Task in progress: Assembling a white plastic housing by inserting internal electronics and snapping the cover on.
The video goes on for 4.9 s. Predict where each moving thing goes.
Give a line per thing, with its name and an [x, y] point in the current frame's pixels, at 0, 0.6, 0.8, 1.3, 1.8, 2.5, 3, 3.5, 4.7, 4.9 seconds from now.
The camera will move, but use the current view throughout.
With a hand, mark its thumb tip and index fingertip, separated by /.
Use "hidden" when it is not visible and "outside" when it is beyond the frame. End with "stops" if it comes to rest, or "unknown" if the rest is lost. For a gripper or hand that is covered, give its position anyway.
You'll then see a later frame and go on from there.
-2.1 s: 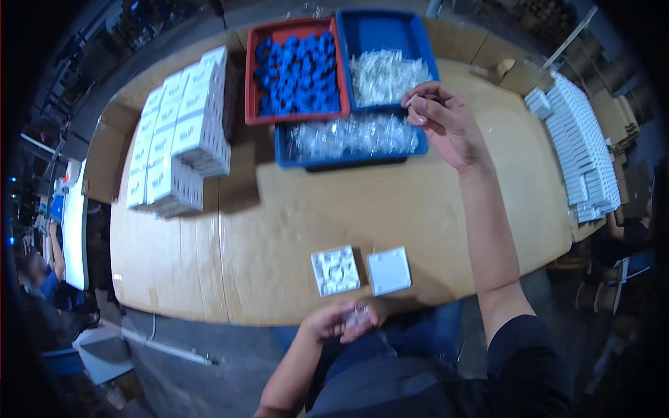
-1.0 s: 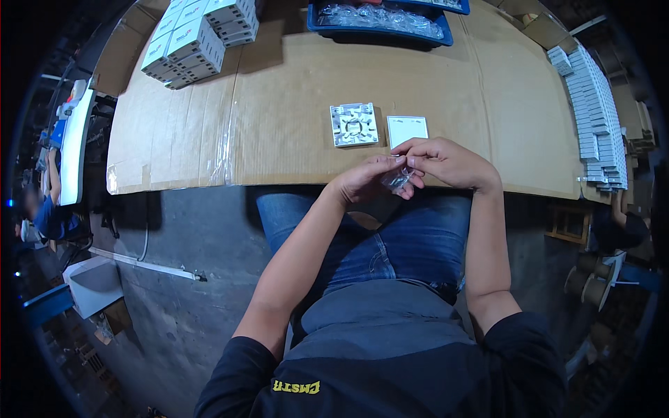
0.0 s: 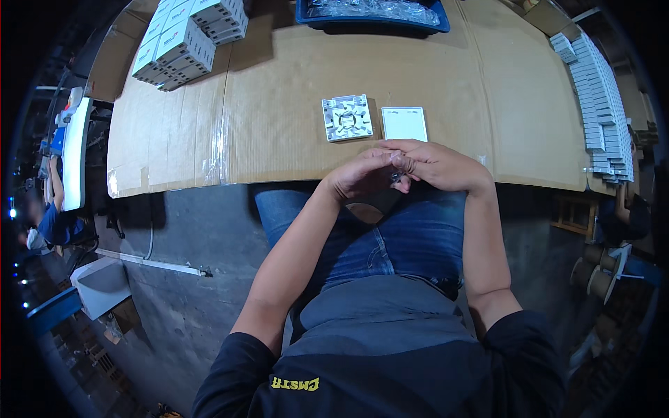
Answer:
white plastic wall plug: hidden hidden hidden hidden hidden outside [477, 23] [411, 146] hidden hidden
left hand: [395, 153]/[413, 166] [390, 136]/[419, 158] [388, 134]/[420, 159] [394, 143]/[420, 167] [398, 146]/[424, 167] [398, 144]/[424, 167] [388, 144]/[414, 165] [385, 132]/[413, 150] [392, 136]/[413, 154] [392, 138]/[411, 158]
right hand: [395, 160]/[379, 149] [413, 146]/[399, 144] [416, 138]/[405, 135] [430, 10]/[429, 7] outside outside [492, 33]/[472, 35] [422, 150]/[422, 143] [410, 155]/[406, 150] [408, 158]/[408, 159]

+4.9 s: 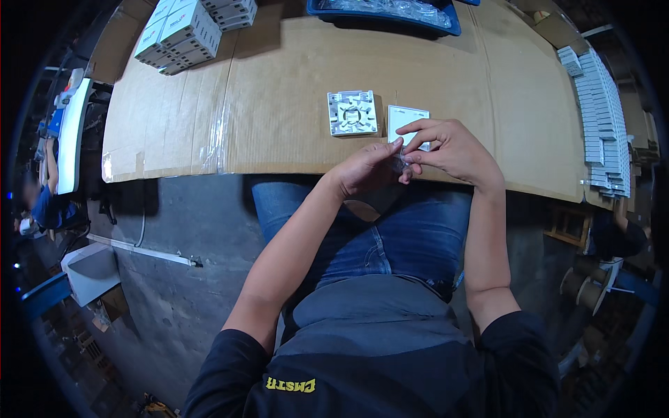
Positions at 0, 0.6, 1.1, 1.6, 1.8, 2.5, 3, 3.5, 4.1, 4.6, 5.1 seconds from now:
small metal screw: hidden hidden hidden hidden hidden hidden hidden hidden outside [498, 40] [416, 145]
left hand: [396, 136]/[414, 158] [397, 136]/[419, 154] [393, 133]/[417, 152] [394, 133]/[418, 152] [394, 132]/[417, 151] [389, 131]/[419, 152] [396, 138]/[423, 156] [402, 144]/[427, 166] [406, 141]/[431, 165] [394, 137]/[419, 153] [395, 133]/[418, 148]
right hand: [411, 157]/[411, 158] [412, 162]/[410, 163] [408, 159]/[407, 158] [403, 156]/[404, 164] [397, 159]/[399, 168] [420, 118]/[418, 123] outside outside outside [502, 45]/[495, 40] [427, 144]/[424, 139]

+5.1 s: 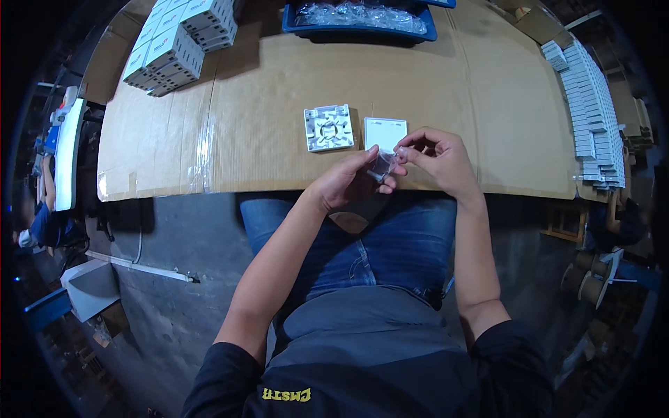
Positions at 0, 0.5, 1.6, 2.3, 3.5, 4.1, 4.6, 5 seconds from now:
white plastic wall plug: hidden hidden hidden hidden outside [454, 13] [395, 143] hidden
right hand: [405, 153]/[402, 149] [389, 167]/[386, 164] [380, 164]/[374, 172] [392, 148]/[383, 147] outside [458, 19]/[452, 10] [400, 141]/[400, 135] [394, 161]/[395, 157]

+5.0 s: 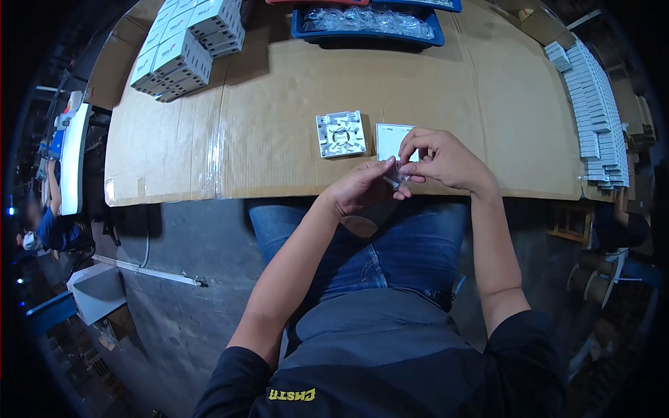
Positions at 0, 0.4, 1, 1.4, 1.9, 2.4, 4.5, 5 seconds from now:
small clear plastic zip bag: [394, 177] [394, 177] [392, 174] [391, 174] [391, 168] [397, 157] [394, 176] [363, 147]
thin clear splice sleeve: hidden hidden hidden hidden hidden hidden [474, 2] [448, 89]
left hand: [389, 154]/[411, 169] [389, 162]/[407, 174] [386, 151]/[409, 167] [388, 151]/[412, 164] [387, 152]/[409, 163] [384, 144]/[414, 154] [384, 161]/[410, 170] [340, 129]/[374, 127]
right hand: [404, 168]/[405, 163] [402, 172]/[401, 175] [402, 167]/[395, 175] [397, 174]/[397, 182] [406, 162]/[407, 165] [409, 148]/[408, 147] [478, 15]/[468, 13] [472, 97]/[469, 90]

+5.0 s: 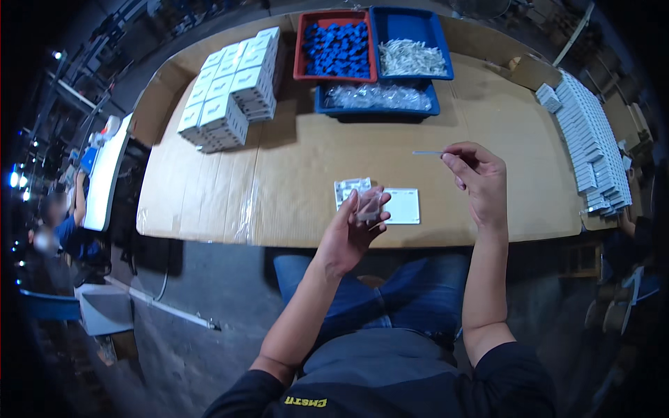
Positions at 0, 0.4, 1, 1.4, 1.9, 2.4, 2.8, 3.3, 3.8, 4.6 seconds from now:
small clear plastic zip bag: [368, 206] [369, 228] [366, 236] [370, 228] [380, 216] [374, 217] [374, 217] [370, 222] stops
thin clear splice sleeve: [429, 154] [391, 215] [368, 227] hidden hidden hidden hidden hidden hidden hidden
left hand: [350, 192]/[377, 190] [352, 213]/[380, 214] [354, 219]/[374, 221] [362, 214]/[385, 218] [377, 224]/[382, 223] [362, 211]/[360, 205] [361, 211]/[359, 206] [359, 213]/[357, 208] [364, 215]/[362, 211] [364, 217]/[362, 213]
right hand: [447, 157]/[445, 152] [408, 216]/[407, 208] [379, 224]/[373, 219] [384, 232]/[381, 225] [391, 210]/[396, 195] [383, 208]/[380, 197] [386, 204]/[381, 199] [379, 209]/[376, 204] [379, 212]/[376, 207] [378, 214]/[376, 210]

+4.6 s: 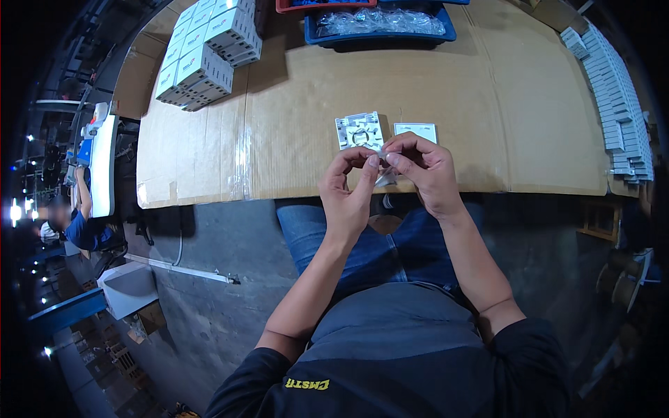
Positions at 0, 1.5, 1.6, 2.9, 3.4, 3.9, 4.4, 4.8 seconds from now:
small clear plastic zip bag: [385, 169] [377, 159] [376, 163] [378, 160] [375, 159] [361, 136] [365, 139] [366, 141]
left hand: [375, 161]/[373, 155] [368, 158]/[371, 156] [368, 161]/[368, 158] [375, 173]/[372, 154] [369, 168]/[366, 154] [353, 140]/[351, 132] [350, 147]/[351, 137] [348, 168]/[356, 149]
right hand: [392, 157]/[389, 152] [389, 165]/[390, 158] [388, 166]/[388, 156] [392, 164]/[385, 148] [387, 157]/[384, 151] [372, 133]/[374, 128] [381, 139]/[384, 138] [384, 144]/[384, 140]

